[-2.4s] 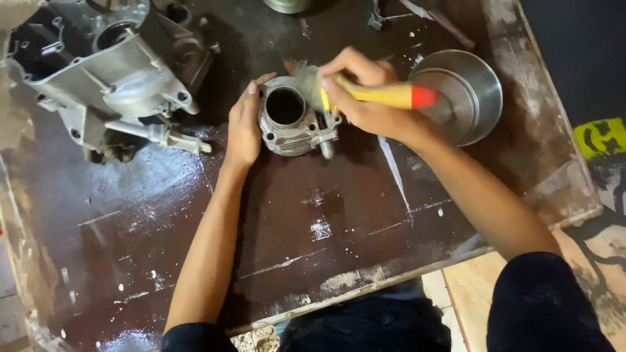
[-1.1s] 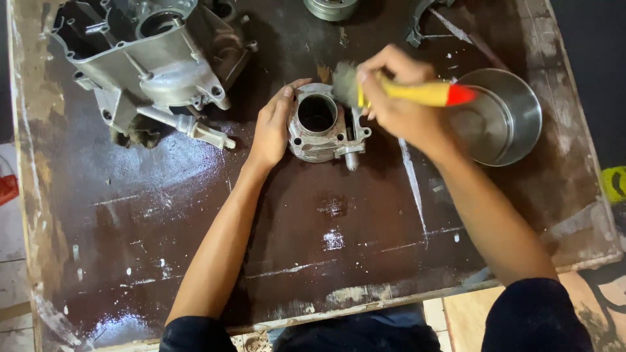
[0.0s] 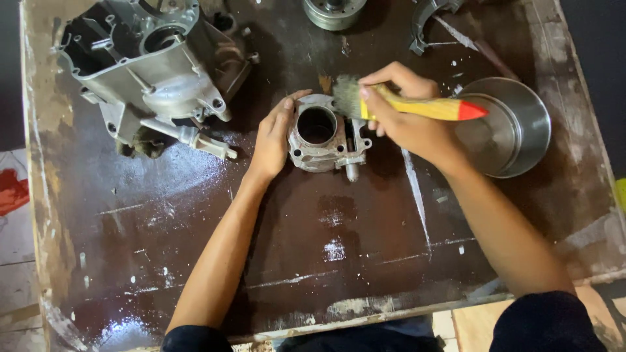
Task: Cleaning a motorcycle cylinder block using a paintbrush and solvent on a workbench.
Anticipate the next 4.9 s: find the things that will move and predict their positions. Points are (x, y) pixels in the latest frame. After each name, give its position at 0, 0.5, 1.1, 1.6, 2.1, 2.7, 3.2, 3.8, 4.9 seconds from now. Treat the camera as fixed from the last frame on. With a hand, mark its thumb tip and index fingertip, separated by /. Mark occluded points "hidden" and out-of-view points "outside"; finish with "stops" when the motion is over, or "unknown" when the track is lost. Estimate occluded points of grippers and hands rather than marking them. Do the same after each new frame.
yellow paintbrush with red tip: (409, 106) (419, 96) (414, 104) (407, 110) (404, 110) (407, 116) (403, 114) (411, 111) (405, 119)
right hand: (366, 93)/(365, 89) (367, 100)/(365, 99) (367, 93)/(365, 93) (363, 97)/(363, 95) (362, 96)/(361, 94) (356, 108)/(358, 108) (361, 98)/(360, 94) (361, 98)/(362, 96) (360, 101)/(364, 101)

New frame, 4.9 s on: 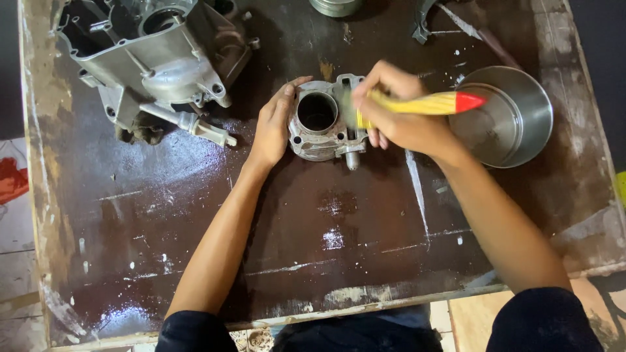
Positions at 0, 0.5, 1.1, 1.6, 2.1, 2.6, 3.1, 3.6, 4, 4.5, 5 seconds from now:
yellow paintbrush with red tip: (409, 107) (417, 104) (416, 102) (413, 109) (400, 89) (414, 88) (409, 94) (418, 91) (414, 94) (416, 89) (409, 96)
right hand: (363, 87)/(367, 87) (362, 90)/(369, 91) (358, 100)/(362, 98) (361, 95)/(364, 93) (358, 70)/(366, 63) (362, 82)/(372, 77) (372, 68)/(382, 64) (371, 77)/(377, 75) (354, 95)/(360, 92) stops

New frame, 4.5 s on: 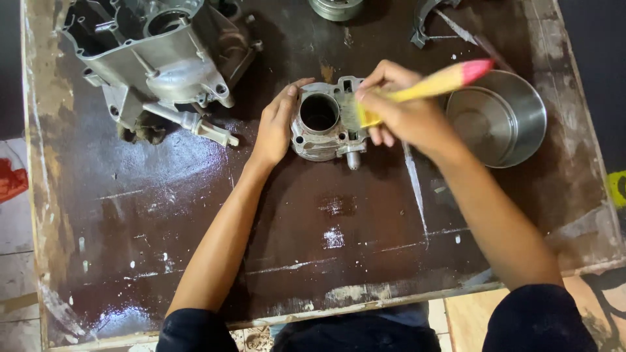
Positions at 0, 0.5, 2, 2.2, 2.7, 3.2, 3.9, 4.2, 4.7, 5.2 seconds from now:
yellow paintbrush with red tip: (416, 92) (409, 98) (414, 96) (409, 101) (411, 97) (415, 125) (539, 92) (485, 98) (419, 94) (420, 109)
right hand: (356, 98)/(361, 96) (353, 98)/(360, 98) (356, 105)/(366, 90) (359, 99)/(375, 85) (357, 99)/(370, 95) (366, 126)/(379, 120) (482, 103)/(488, 101) (431, 76)/(444, 75) (371, 80)/(377, 82) (376, 91)/(380, 93)

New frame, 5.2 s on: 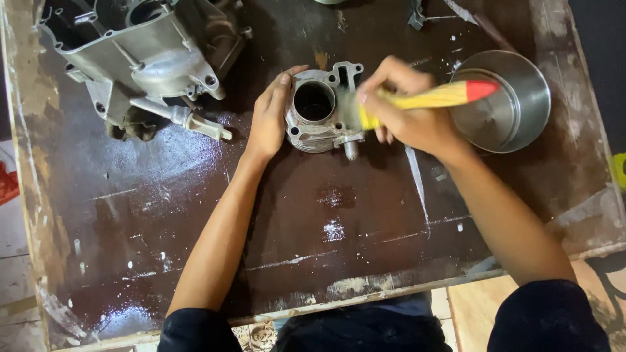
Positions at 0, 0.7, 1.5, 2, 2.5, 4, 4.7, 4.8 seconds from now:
yellow paintbrush with red tip: (417, 101) (425, 82) (398, 89) (413, 81) (395, 134) (411, 96) (426, 101) (433, 91)
left hand: (285, 78)/(307, 72) (284, 81)/(306, 74) (285, 78)/(308, 72) (287, 78)/(308, 71) (283, 76)/(306, 69) (273, 73)/(312, 74) (278, 72)/(312, 72) (278, 69)/(311, 70)
right hand: (370, 83)/(374, 84) (378, 62)/(385, 65) (359, 61)/(366, 58) (365, 71)/(370, 70) (342, 123)/(345, 124) (362, 74)/(367, 76) (376, 93)/(380, 91) (375, 100)/(374, 100)

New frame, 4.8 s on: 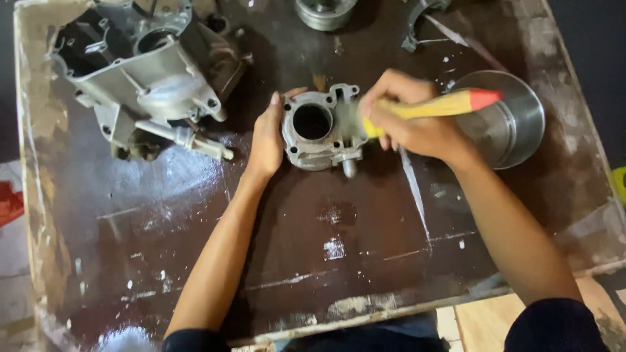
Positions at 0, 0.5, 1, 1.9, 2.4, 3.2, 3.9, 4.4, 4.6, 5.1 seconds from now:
yellow paintbrush with red tip: (419, 110) (410, 108) (413, 106) (408, 93) (409, 124) (533, 98) (414, 82) (414, 110) (397, 134) (343, 139)
right hand: (364, 118)/(364, 119) (360, 111)/(361, 111) (367, 101)/(370, 102) (351, 104)/(355, 100) (363, 108)/(370, 107) (478, 100)/(490, 101) (357, 94)/(364, 95) (351, 121)/(358, 120) (339, 131)/(352, 135) (302, 114)/(311, 112)

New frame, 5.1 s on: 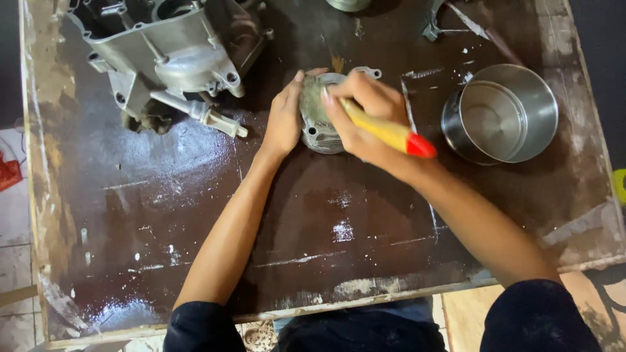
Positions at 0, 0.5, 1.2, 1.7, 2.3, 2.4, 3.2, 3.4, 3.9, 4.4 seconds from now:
yellow paintbrush with red tip: (368, 122) (382, 119) (442, 109) (434, 129) (394, 153) (394, 161) (407, 169) (387, 178) (362, 180) (410, 149)
right hand: (327, 94)/(337, 93) (340, 83)/(352, 90) (403, 86)/(413, 87) (394, 101)/(402, 100) (345, 146)/(356, 143) (353, 135)/(364, 132) (372, 138)/(383, 140) (359, 148)/(371, 151) (335, 150)/(345, 154) (363, 128)/(369, 125)

